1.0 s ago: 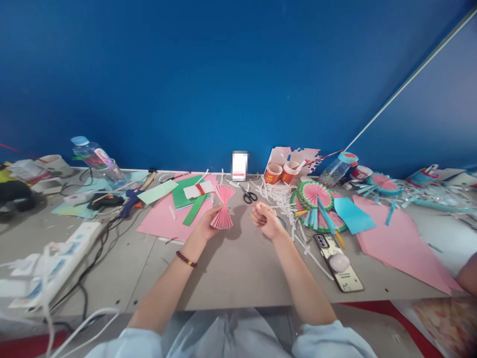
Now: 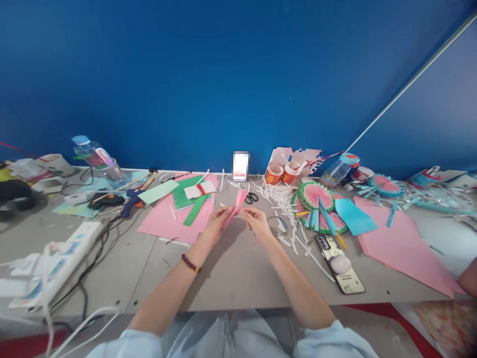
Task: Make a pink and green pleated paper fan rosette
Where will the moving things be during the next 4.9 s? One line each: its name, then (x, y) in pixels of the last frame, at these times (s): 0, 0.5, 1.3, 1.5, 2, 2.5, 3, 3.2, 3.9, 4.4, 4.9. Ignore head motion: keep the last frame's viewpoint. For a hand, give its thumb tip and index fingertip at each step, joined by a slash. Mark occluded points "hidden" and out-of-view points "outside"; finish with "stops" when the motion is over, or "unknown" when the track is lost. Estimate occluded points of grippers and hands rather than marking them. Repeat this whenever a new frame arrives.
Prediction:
right hand: (241, 211)/(238, 213) (243, 209)/(242, 210) (240, 212)/(240, 215) (240, 211)/(240, 215) (239, 212)/(236, 217) (240, 213)/(243, 222) (240, 211)/(247, 223) (239, 211)/(240, 215) stops

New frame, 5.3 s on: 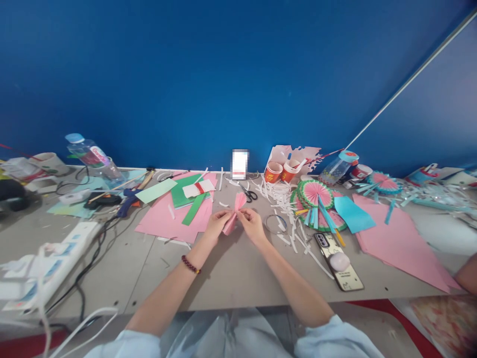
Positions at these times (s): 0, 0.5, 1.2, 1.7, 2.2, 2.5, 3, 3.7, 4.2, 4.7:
pink and green pleated paper fan: (236, 213) (230, 209) (245, 234) (246, 229) (233, 214) (229, 208) (230, 212) (240, 229) (236, 218) (227, 207)
left hand: (234, 213)/(235, 213) (230, 207)/(230, 208) (245, 233)/(243, 237) (245, 231)/(243, 232) (235, 214)/(235, 211) (228, 207)/(227, 208) (228, 210)/(227, 216) (240, 227)/(239, 229) (236, 217)/(237, 218) (227, 207)/(225, 207)
right hand: (237, 211)/(237, 215) (239, 212)/(238, 216) (251, 213)/(252, 218) (250, 216)/(251, 221) (236, 220)/(235, 223) (236, 218)/(238, 224) (241, 217)/(238, 222) (246, 214)/(244, 220) (239, 216)/(238, 221) (236, 218)/(236, 224)

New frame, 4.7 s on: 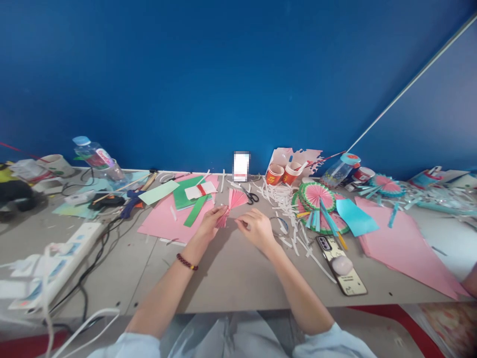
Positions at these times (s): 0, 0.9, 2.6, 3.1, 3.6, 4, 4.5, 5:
pink and green pleated paper fan: (229, 209) (245, 239) (241, 230) (247, 240) (243, 231) (240, 223) (238, 218) (245, 244)
left hand: (228, 208)/(227, 208) (245, 236)/(242, 235) (240, 226)/(237, 227) (249, 237)/(246, 237) (239, 231)/(242, 231) (238, 223)/(238, 221) (238, 216)/(235, 216) (246, 240)/(244, 241)
right hand: (237, 220)/(237, 226) (250, 218)/(250, 223) (250, 230)/(247, 231) (255, 223)/(254, 228) (249, 217)/(247, 221) (247, 226)/(243, 229) (248, 235)/(244, 238) (250, 229)/(249, 232)

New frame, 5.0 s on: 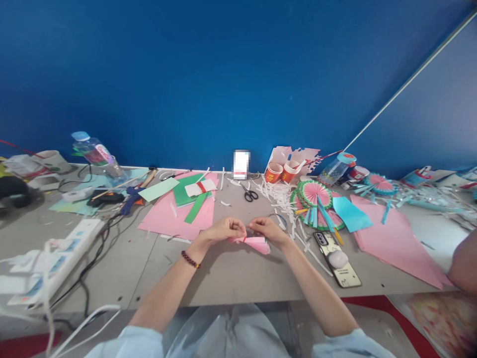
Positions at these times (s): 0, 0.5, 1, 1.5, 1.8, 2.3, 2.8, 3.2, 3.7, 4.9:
pink and green pleated paper fan: (245, 240) (244, 236) (240, 224) (239, 220) (244, 230) (247, 244) (241, 229) (241, 220) (245, 240) (237, 215)
left hand: (246, 236)/(244, 236) (242, 235)/(242, 235) (240, 223)/(237, 224) (241, 217)/(238, 218) (245, 229)/(241, 229) (246, 242)/(246, 241) (243, 226)/(239, 227) (241, 217)/(238, 218) (245, 237)/(244, 235) (238, 214)/(236, 215)
right hand: (249, 225)/(248, 229) (249, 218)/(248, 222) (239, 231)/(237, 231) (249, 234)/(245, 237) (251, 230)/(253, 235) (252, 233)/(253, 236) (245, 235)/(242, 238) (247, 234)/(244, 237) (249, 232)/(248, 234) (239, 218)/(235, 213)

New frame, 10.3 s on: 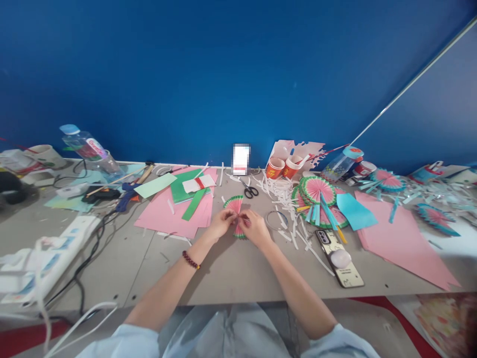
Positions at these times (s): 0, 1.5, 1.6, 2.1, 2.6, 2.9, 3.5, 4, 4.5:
right hand: (242, 220)/(238, 218) (245, 215)/(243, 218) (244, 215)/(243, 217) (245, 216)/(243, 217) (245, 214)/(245, 217) (245, 211)/(241, 213) (244, 213)/(241, 210) (246, 211)/(241, 213) (242, 214)/(240, 213)

